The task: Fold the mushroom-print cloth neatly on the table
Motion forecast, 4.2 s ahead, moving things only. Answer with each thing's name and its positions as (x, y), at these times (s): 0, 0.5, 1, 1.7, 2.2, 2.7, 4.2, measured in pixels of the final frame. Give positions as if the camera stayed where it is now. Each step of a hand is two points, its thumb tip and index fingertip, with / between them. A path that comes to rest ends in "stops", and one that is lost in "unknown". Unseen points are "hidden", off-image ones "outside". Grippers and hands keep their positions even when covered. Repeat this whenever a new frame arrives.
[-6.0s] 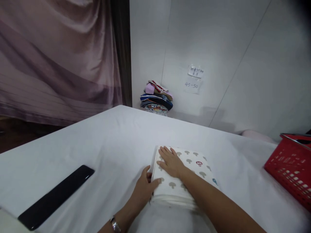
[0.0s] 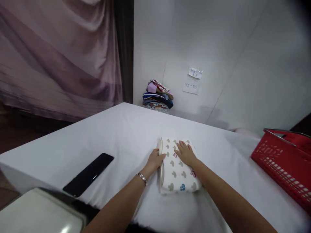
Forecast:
right hand: (176, 150)/(176, 143) (171, 146)/(169, 146) (164, 152)/(163, 150) (164, 151)/(164, 150) (165, 154)/(163, 151) (168, 158)/(165, 150) (198, 165)/(200, 157)

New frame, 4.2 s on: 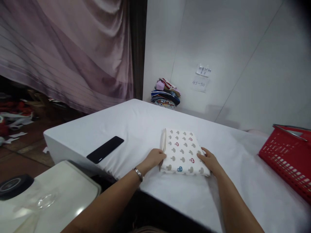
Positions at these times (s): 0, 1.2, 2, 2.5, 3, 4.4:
white mushroom-print cloth: (183, 151) (196, 154) stops
left hand: (165, 156)/(163, 159) (179, 148)/(177, 150) (179, 146)/(177, 148) (181, 143)/(178, 145) (180, 140)/(178, 142) (179, 131)/(177, 135)
right hand: (198, 153)/(200, 148) (215, 153)/(213, 152) (212, 153)/(212, 152) stops

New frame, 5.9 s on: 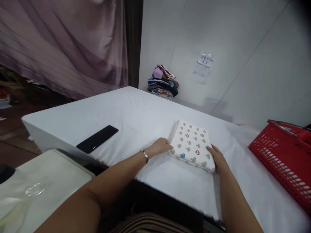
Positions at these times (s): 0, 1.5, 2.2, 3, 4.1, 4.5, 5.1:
white mushroom-print cloth: (192, 145) (196, 145) (192, 146) (178, 144) (169, 139) (170, 140) (169, 130)
left hand: (172, 149)/(167, 149) (177, 135)/(175, 137) (179, 136)/(174, 129) (170, 127)/(170, 122) (163, 123)/(161, 118) unknown
right hand: (207, 147)/(208, 144) (209, 145)/(208, 145) (205, 147)/(208, 144) (194, 136)/(196, 134) (189, 155)/(186, 157) (198, 137)/(196, 135) (194, 140)/(194, 142)

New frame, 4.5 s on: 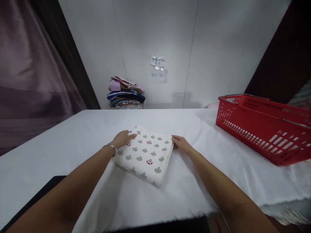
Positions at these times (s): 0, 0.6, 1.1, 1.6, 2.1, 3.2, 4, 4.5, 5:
white mushroom-print cloth: (146, 154) (140, 145) (139, 145) (140, 145) (140, 145) (142, 144) (142, 149) stops
right hand: (172, 138)/(170, 136) (169, 143)/(170, 144) (167, 143)/(168, 144) (169, 145)/(166, 141) (164, 146)/(164, 149) (163, 148)/(163, 150) (160, 151)/(157, 146) (157, 149)/(155, 149) (148, 140)/(151, 133)

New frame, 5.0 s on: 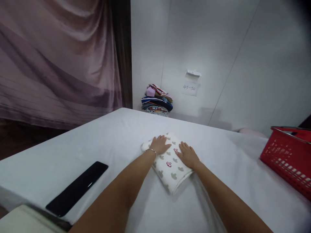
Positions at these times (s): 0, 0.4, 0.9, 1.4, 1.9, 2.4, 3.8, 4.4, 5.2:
white mushroom-print cloth: (170, 162) (169, 164) (170, 163) (170, 159) (166, 154) stops
left hand: (171, 145)/(168, 139) (176, 141)/(175, 136) (171, 143)/(170, 137) (153, 143)/(148, 138) (170, 146)/(168, 139) (181, 160)/(179, 152) (181, 164)/(184, 157) (182, 164)/(185, 161) (182, 165)/(185, 163)
right hand: (177, 152)/(179, 145) (177, 153)/(178, 145) (177, 152)/(179, 145) (186, 151)/(187, 145) (187, 161)/(186, 157) (190, 161)/(189, 163) (186, 162)/(188, 167) (184, 152)/(185, 156) (182, 146)/(183, 147)

